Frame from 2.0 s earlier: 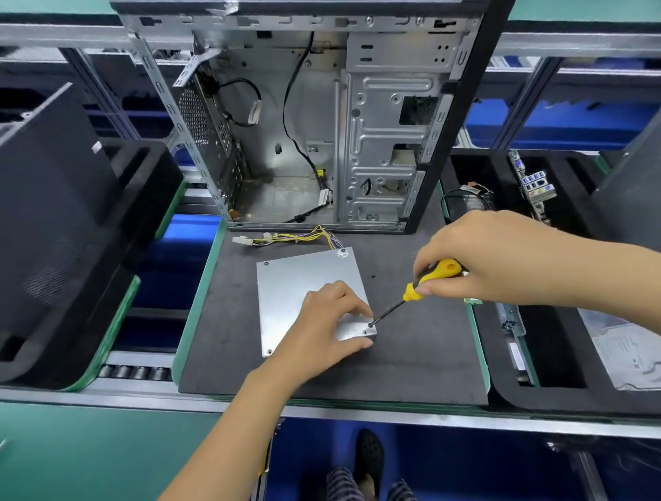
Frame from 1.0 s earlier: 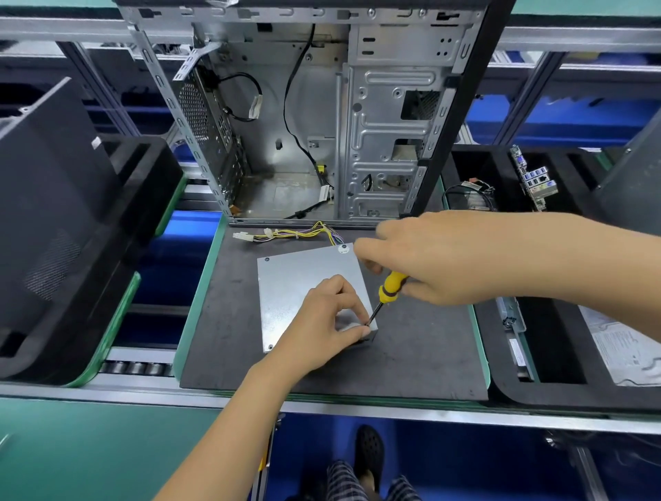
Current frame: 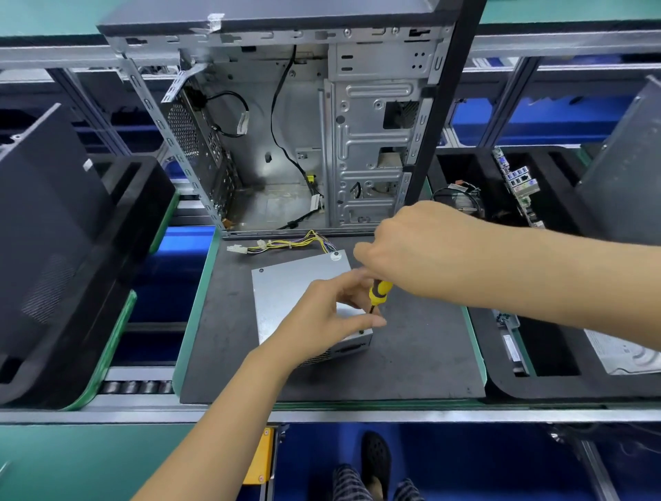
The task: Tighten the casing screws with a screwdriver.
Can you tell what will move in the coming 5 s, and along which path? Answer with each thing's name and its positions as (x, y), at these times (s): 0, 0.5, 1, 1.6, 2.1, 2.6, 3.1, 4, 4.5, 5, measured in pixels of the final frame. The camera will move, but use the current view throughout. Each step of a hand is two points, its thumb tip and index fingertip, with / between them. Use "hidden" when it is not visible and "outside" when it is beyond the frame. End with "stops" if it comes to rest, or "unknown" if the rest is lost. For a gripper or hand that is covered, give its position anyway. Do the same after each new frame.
yellow and black screwdriver: (379, 293) (369, 294) (364, 290) (375, 290) (372, 292) (364, 272) (372, 288) (325, 232) (416, 223) (430, 235)
left hand: (379, 312)/(393, 296) (376, 313)/(379, 311) (365, 307)/(369, 305) (371, 304)/(375, 288) (387, 299)/(384, 289) (371, 289)/(375, 275) (381, 295)/(389, 280) (329, 225)/(332, 215) (422, 215)/(426, 209) (437, 231)/(441, 224)
right hand: (384, 252)/(379, 255) (344, 272)/(385, 249) (379, 262)/(353, 259) (347, 244)/(397, 244) (348, 261)/(366, 252) (353, 266)/(347, 253) (358, 260)/(377, 248) (347, 266)/(345, 264) (501, 269)/(500, 268) (516, 298)/(509, 303)

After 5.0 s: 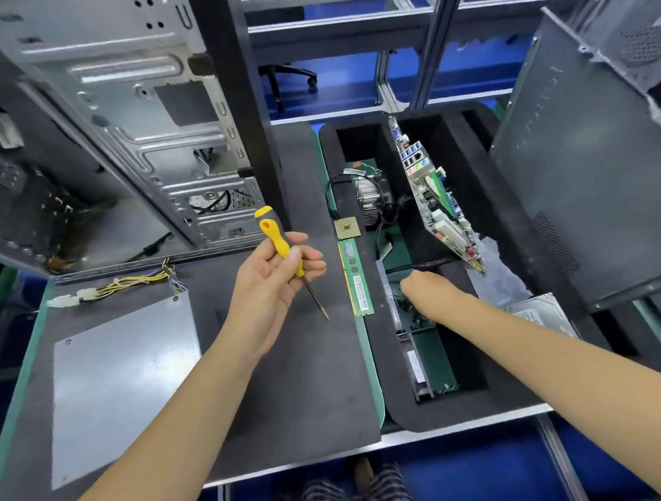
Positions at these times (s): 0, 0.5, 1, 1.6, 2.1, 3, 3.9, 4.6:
yellow and black screwdriver: (289, 258) (270, 262) (246, 273) (114, 364) (18, 396) (48, 383) outside outside
small black screw: hidden hidden hidden hidden hidden hidden outside (3, 459)
left hand: (297, 252)/(304, 240) (276, 253)/(286, 240) (255, 264)/(265, 249) (143, 335)/(168, 350) (23, 347)/(37, 357) outside outside (17, 457)/outside
right hand: (429, 295)/(421, 303) (431, 295)/(424, 307) (426, 296)/(414, 299) (149, 336)/(147, 328) (32, 367)/(58, 337) (36, 365)/(29, 379) outside outside

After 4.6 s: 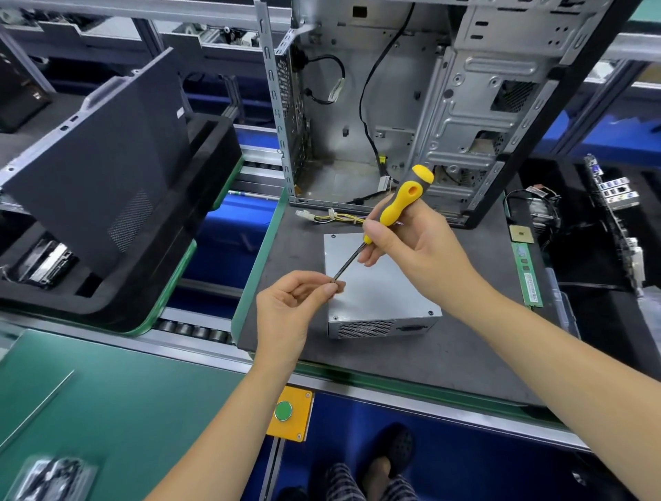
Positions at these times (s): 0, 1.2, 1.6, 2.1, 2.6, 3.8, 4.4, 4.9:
yellow and black screwdriver: (382, 221) (361, 270) (351, 263) (346, 260) (347, 266) (343, 279) (335, 277) (344, 280)
small black screw: (334, 282) (339, 314) (341, 306) (338, 311) (339, 313) (336, 319) stops
left hand: (334, 286)/(335, 280) (340, 319)/(338, 317) (344, 314)/(340, 312) (341, 315)/(336, 314) (340, 318)/(339, 313) (344, 297)/(344, 294) (340, 296)/(341, 273) (353, 297)/(348, 285)
right hand: (367, 225)/(370, 224) (345, 275)/(350, 274) (333, 274)/(347, 271) (336, 234)/(341, 231) (337, 250)/(359, 229) (317, 251)/(346, 227) (327, 242)/(340, 226) (307, 243)/(365, 229)

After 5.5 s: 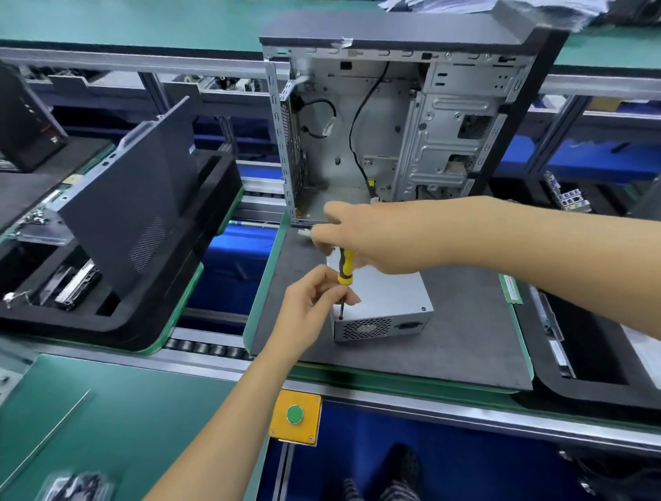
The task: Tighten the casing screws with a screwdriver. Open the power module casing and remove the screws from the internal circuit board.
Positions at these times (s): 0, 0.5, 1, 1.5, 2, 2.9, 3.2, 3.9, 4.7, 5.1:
yellow and black screwdriver: (345, 272) (352, 275) (358, 249) (351, 337) (418, 365) outside outside outside outside outside
left hand: (345, 287)/(348, 286) (353, 282)/(363, 275) (296, 337)/(293, 346) (295, 425)/(281, 421) (311, 403)/(299, 406) outside outside outside/(656, 284) outside outside
right hand: (355, 251)/(337, 246) (367, 252)/(363, 255) (352, 251)/(384, 257) (336, 334)/(334, 351) (400, 368)/(409, 384) outside outside outside outside outside

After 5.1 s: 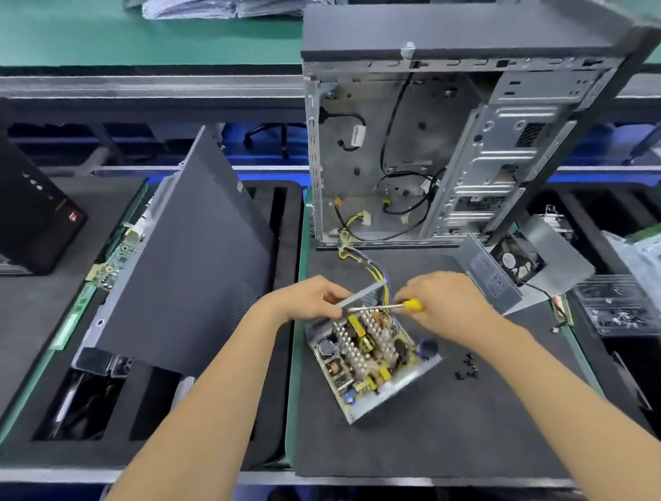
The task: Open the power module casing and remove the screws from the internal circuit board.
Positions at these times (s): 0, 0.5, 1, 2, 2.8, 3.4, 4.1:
yellow and black screwdriver: (412, 305) (417, 279) (408, 323) (400, 296) (413, 267) (344, 277) (383, 279)
power supply circuit board with wires: (370, 353) (361, 364) (357, 359) (379, 334) (396, 304) (340, 307) (354, 321)
metal power supply base tray: (372, 356) (366, 365) (360, 362) (364, 360) (342, 295) (348, 313) (360, 327)
left hand: (333, 315)/(357, 308) (347, 317)/(365, 311) (310, 285)/(335, 305) (340, 304)/(345, 292) (339, 326)/(336, 345) (308, 263)/(326, 269) (313, 278)/(333, 282)
right hand: (388, 307)/(395, 302) (391, 287)/(392, 294) (383, 320)/(404, 336) (383, 296)/(379, 278) (412, 273)/(433, 274) (347, 278)/(359, 277) (356, 281)/(383, 285)

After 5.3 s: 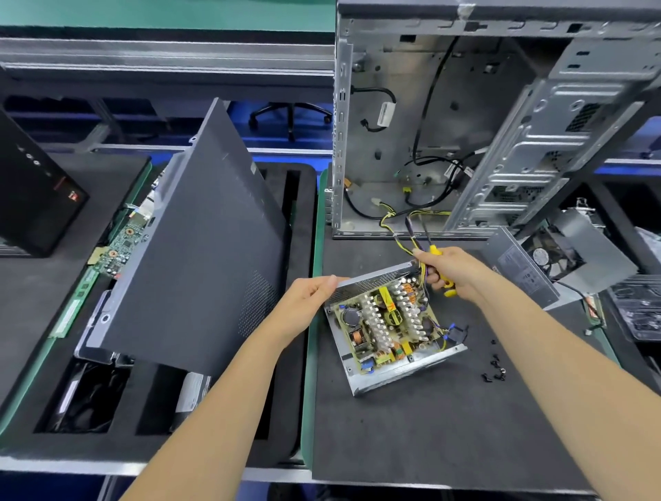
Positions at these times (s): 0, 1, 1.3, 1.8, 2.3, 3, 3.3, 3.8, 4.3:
yellow and black screwdriver: (436, 255) (393, 300) (394, 302) stops
power supply circuit board with wires: (388, 324) (374, 328) stops
metal power supply base tray: (390, 331) (378, 334) stops
left hand: (339, 275)/(360, 278) (337, 277)/(353, 282) (336, 277)/(354, 281) (334, 276)/(354, 284) (326, 312)/(345, 290) (337, 318)/(345, 291) stops
right hand: (412, 250)/(415, 267) (382, 300)/(400, 307) (383, 299)/(396, 304) (384, 304)/(395, 309) (384, 303)/(397, 307) stops

